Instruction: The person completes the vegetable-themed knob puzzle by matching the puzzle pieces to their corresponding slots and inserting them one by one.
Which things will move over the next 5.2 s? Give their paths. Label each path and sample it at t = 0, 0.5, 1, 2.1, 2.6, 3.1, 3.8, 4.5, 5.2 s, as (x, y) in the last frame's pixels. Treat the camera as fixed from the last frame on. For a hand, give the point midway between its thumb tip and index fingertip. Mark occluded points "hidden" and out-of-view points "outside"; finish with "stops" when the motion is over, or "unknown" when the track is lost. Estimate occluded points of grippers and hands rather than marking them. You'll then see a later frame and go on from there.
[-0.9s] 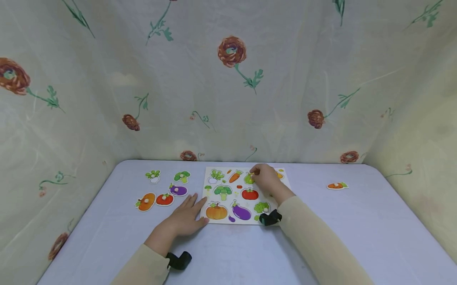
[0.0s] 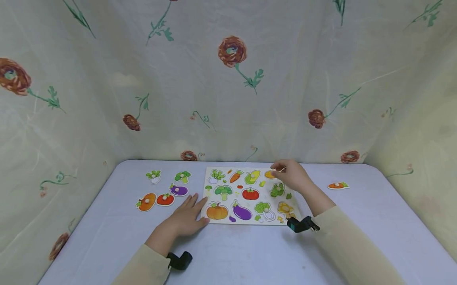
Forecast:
orange carrot puzzle piece: (338, 186) (338, 186) hidden (337, 185) (337, 185) (329, 184) (304, 175) (272, 171) (250, 174)
right hand: (277, 168) (300, 171) (320, 175) (336, 181) (336, 183) (328, 180) (305, 173) (275, 169) (255, 171)

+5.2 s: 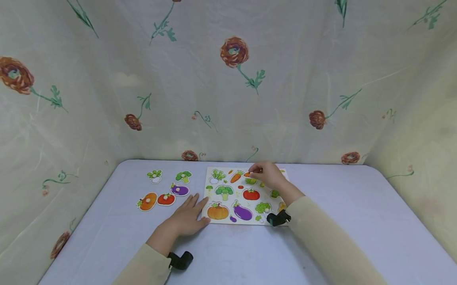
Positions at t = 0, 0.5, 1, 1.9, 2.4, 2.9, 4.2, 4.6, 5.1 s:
orange carrot puzzle piece: (251, 174) (241, 176) (236, 178) stops
right hand: (256, 171) (248, 173) (243, 174) (241, 175) (246, 173) (265, 170) (306, 199) (302, 205) (300, 207)

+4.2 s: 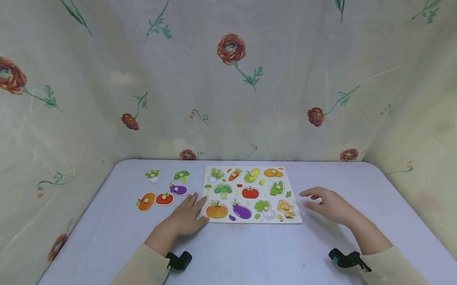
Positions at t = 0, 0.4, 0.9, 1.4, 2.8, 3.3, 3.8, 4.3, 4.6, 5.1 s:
right hand: (305, 196) (301, 202) (299, 204) stops

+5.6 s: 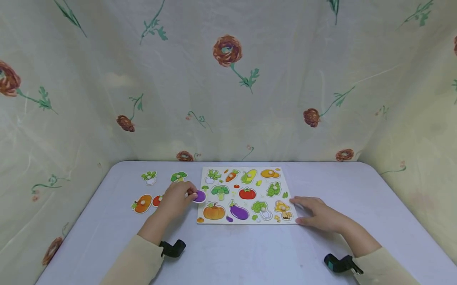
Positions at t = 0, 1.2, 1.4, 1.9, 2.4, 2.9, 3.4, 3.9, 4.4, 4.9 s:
purple eggplant puzzle piece: (197, 196) (231, 208) (235, 210) stops
left hand: (209, 192) (239, 202) (242, 204) (246, 207) (247, 207) (244, 207) (232, 208) (218, 205) (193, 199) (179, 198)

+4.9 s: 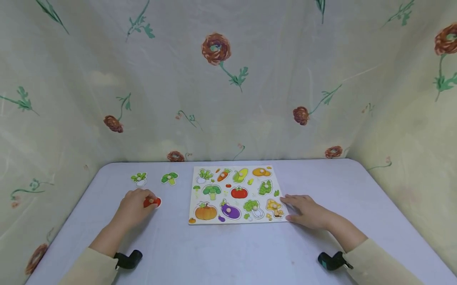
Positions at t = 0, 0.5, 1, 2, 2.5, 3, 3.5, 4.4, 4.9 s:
red tomato puzzle piece: (152, 202) (152, 202) (152, 203) (173, 199) (195, 194) (215, 190) (230, 191) (239, 192) (239, 193)
left hand: (170, 199) (168, 198) (168, 198) (187, 194) (207, 190) (226, 186) (239, 185) (248, 187) (248, 187)

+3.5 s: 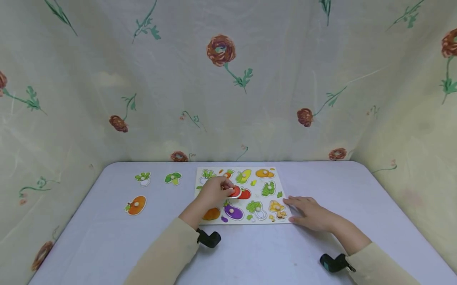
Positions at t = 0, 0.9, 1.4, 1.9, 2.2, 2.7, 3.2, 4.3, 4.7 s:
red tomato puzzle piece: (233, 192) (242, 193) stops
left hand: (242, 186) (251, 188) (251, 188) (242, 187) (236, 188) (224, 188) (201, 189) (155, 192) (152, 196)

